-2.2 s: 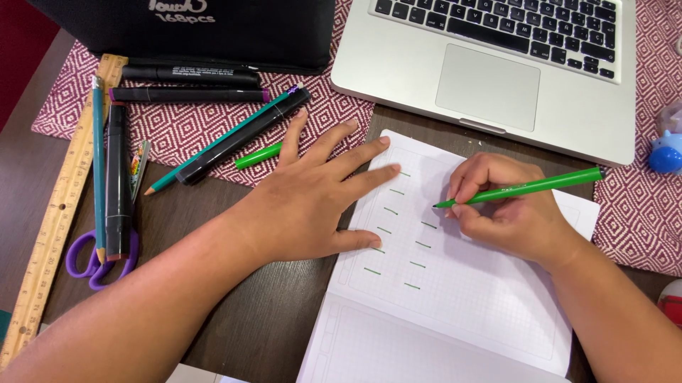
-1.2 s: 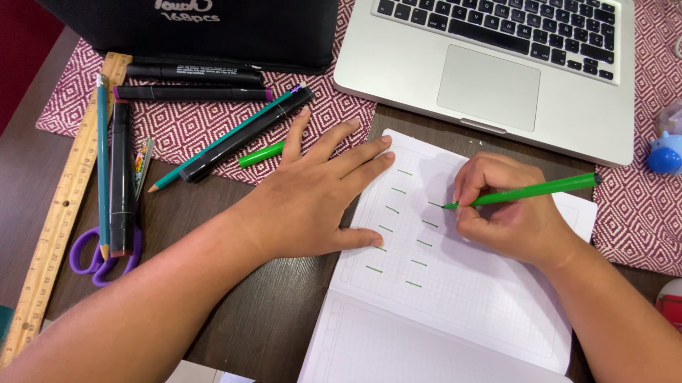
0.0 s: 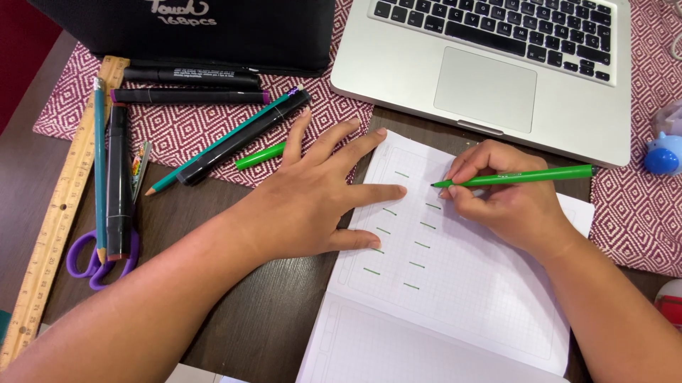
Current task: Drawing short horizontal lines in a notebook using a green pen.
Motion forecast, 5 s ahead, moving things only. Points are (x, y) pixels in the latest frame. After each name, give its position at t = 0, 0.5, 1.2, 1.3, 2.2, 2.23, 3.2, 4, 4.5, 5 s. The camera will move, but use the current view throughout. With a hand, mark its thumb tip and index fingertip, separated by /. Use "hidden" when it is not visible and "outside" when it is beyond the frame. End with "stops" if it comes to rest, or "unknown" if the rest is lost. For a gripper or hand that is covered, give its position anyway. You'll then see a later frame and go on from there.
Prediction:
green felt-tip pen: (513, 178) (524, 179) (519, 291) (523, 290) (531, 276) (530, 276) (518, 281) (524, 277) stops
left hand: (374, 248)/(396, 193) (374, 248)/(396, 194) (385, 262)/(401, 187) (386, 261)/(401, 187) (401, 294)/(427, 250) (401, 294)/(426, 260) (394, 295)/(406, 290) (365, 276)/(382, 265) (368, 286)/(387, 270) (380, 288)/(422, 277)
right hand: (452, 197)/(460, 184) (460, 202)/(471, 193) (467, 315)/(477, 309) (469, 310)/(478, 304) (477, 303)/(485, 294) (475, 303)/(485, 294) (458, 308)/(472, 296) (463, 306)/(477, 294) stops

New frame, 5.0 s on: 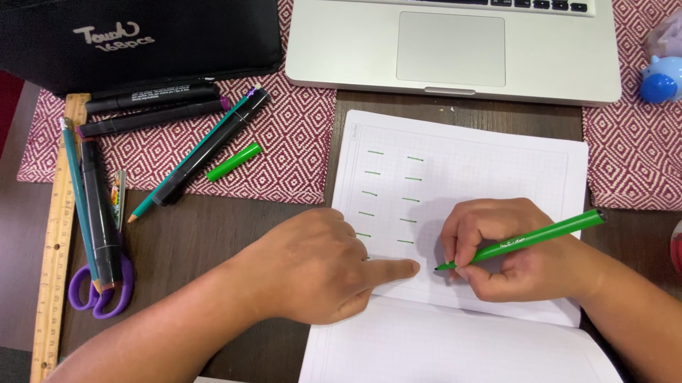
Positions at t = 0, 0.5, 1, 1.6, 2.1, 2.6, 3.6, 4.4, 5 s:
green felt-tip pen: (520, 242) (535, 208) (515, 240) (514, 244) (514, 244) (533, 215) (521, 224) (517, 227) (535, 205)
right hand: (462, 285)/(474, 269) (478, 256)/(489, 240) (461, 280)/(471, 268) (466, 277)/(474, 270) (469, 275)/(474, 270) (480, 262)/(490, 254) (462, 262)/(473, 249) (458, 260)/(468, 248) (468, 246)/(481, 237)

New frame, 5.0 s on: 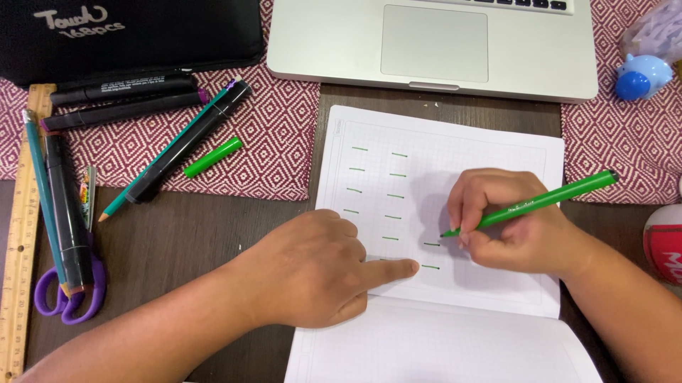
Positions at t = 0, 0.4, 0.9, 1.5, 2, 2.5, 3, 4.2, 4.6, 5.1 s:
green felt-tip pen: (529, 205) (522, 207) (520, 209) (526, 163) (512, 180) (522, 179) (522, 158) (533, 144) (521, 144) (526, 149)
left hand: (367, 287)/(409, 265) (364, 281)/(410, 252) (363, 278)/(408, 249) (364, 279)/(409, 254) (360, 283)/(404, 255) (360, 282)/(403, 251) (357, 284)/(399, 253) stops
right hand: (462, 246)/(476, 237) (456, 238)/(470, 229) (454, 237)/(468, 228) (468, 210)/(475, 195) (456, 215)/(465, 205) (460, 214)/(472, 206) (457, 194)/(467, 182) (466, 178)/(474, 165) (457, 173)/(464, 156) (461, 175)/(470, 167)

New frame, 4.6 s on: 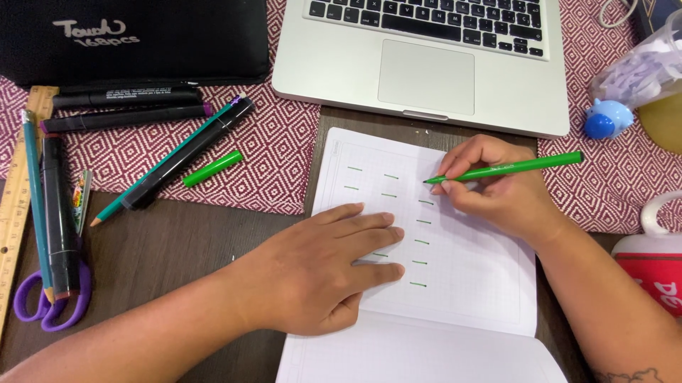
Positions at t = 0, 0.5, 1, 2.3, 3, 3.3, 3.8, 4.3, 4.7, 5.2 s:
green felt-tip pen: (504, 169) (509, 173) (534, 175) (551, 238) (547, 246) (534, 251) (535, 246) (537, 243) (533, 268) (522, 274)
left hand: (351, 291)/(396, 269) (351, 293)/(395, 269) (356, 293)/(397, 268) (413, 299)/(446, 284) (397, 306)/(426, 294) (390, 308)/(412, 299) (389, 306)/(418, 287) (401, 305)/(437, 292) stops
right hand: (446, 192)/(454, 177) (450, 195)/(459, 187) (467, 201)/(482, 185) (497, 273)/(507, 265) (491, 283)/(503, 275) (487, 288)/(493, 281) (486, 283)/(493, 275) (489, 280)/(495, 273) (488, 298)/(496, 292) (475, 304)/(483, 297)

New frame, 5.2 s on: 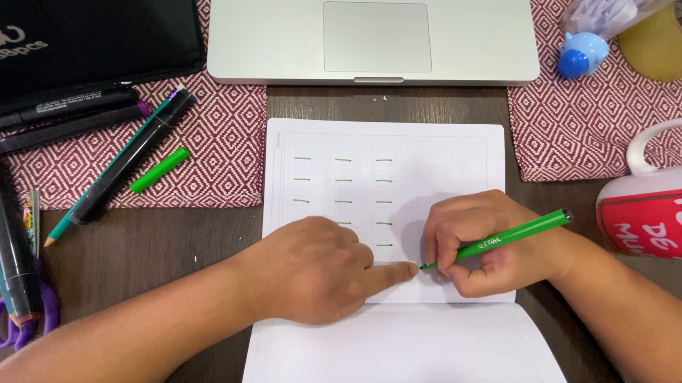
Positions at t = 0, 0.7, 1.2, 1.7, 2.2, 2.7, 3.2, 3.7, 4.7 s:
green felt-tip pen: (497, 240) (497, 239) (501, 236) (504, 218) (505, 220) (513, 208) (503, 208) (513, 203) (519, 194)
left hand: (375, 287)/(408, 269) (361, 261)/(381, 250) (366, 263)/(381, 251) (366, 279)/(391, 266) (368, 277)/(392, 263) (385, 279)/(390, 260) (384, 278)/(390, 262) stops
right hand: (451, 277)/(458, 269) (451, 274)/(460, 266) (461, 269)/(469, 262) (452, 252)/(461, 247) (457, 253)/(465, 245) (462, 245)/(469, 239) (445, 237)/(458, 227) (458, 233)/(467, 226) (457, 215)/(469, 210)

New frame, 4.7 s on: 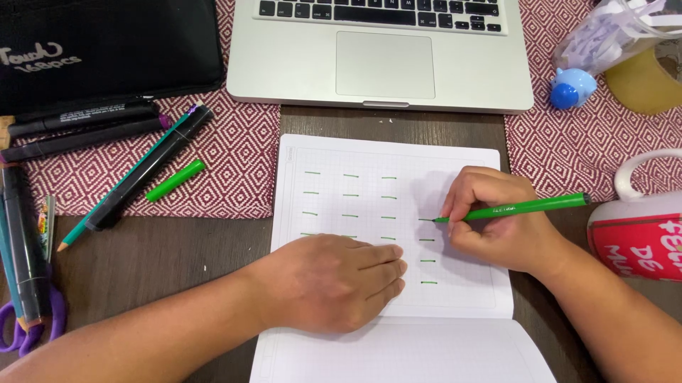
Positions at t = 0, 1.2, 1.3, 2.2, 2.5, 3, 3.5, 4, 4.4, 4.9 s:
green felt-tip pen: (511, 210) (502, 185) (502, 185) (495, 176) (506, 175) (546, 223) (544, 263) (546, 255) (557, 241) (546, 263)
left hand: (389, 290)/(392, 276) (376, 287)/(400, 256) (376, 288)/(400, 257) (380, 291)/(402, 260) (378, 292)/(403, 261) (392, 299)/(406, 251) (392, 306)/(427, 282) (394, 302)/(442, 276) (401, 296)/(460, 280) (403, 298)/(457, 280)
right hand: (454, 230)/(465, 224) (450, 211)/(459, 204) (449, 211)/(461, 204) (442, 196)/(450, 189) (450, 196)/(460, 191) (479, 255)/(490, 247) (494, 289)/(501, 283) (498, 286)/(504, 283) (504, 277)/(517, 272) (498, 292)/(508, 285)

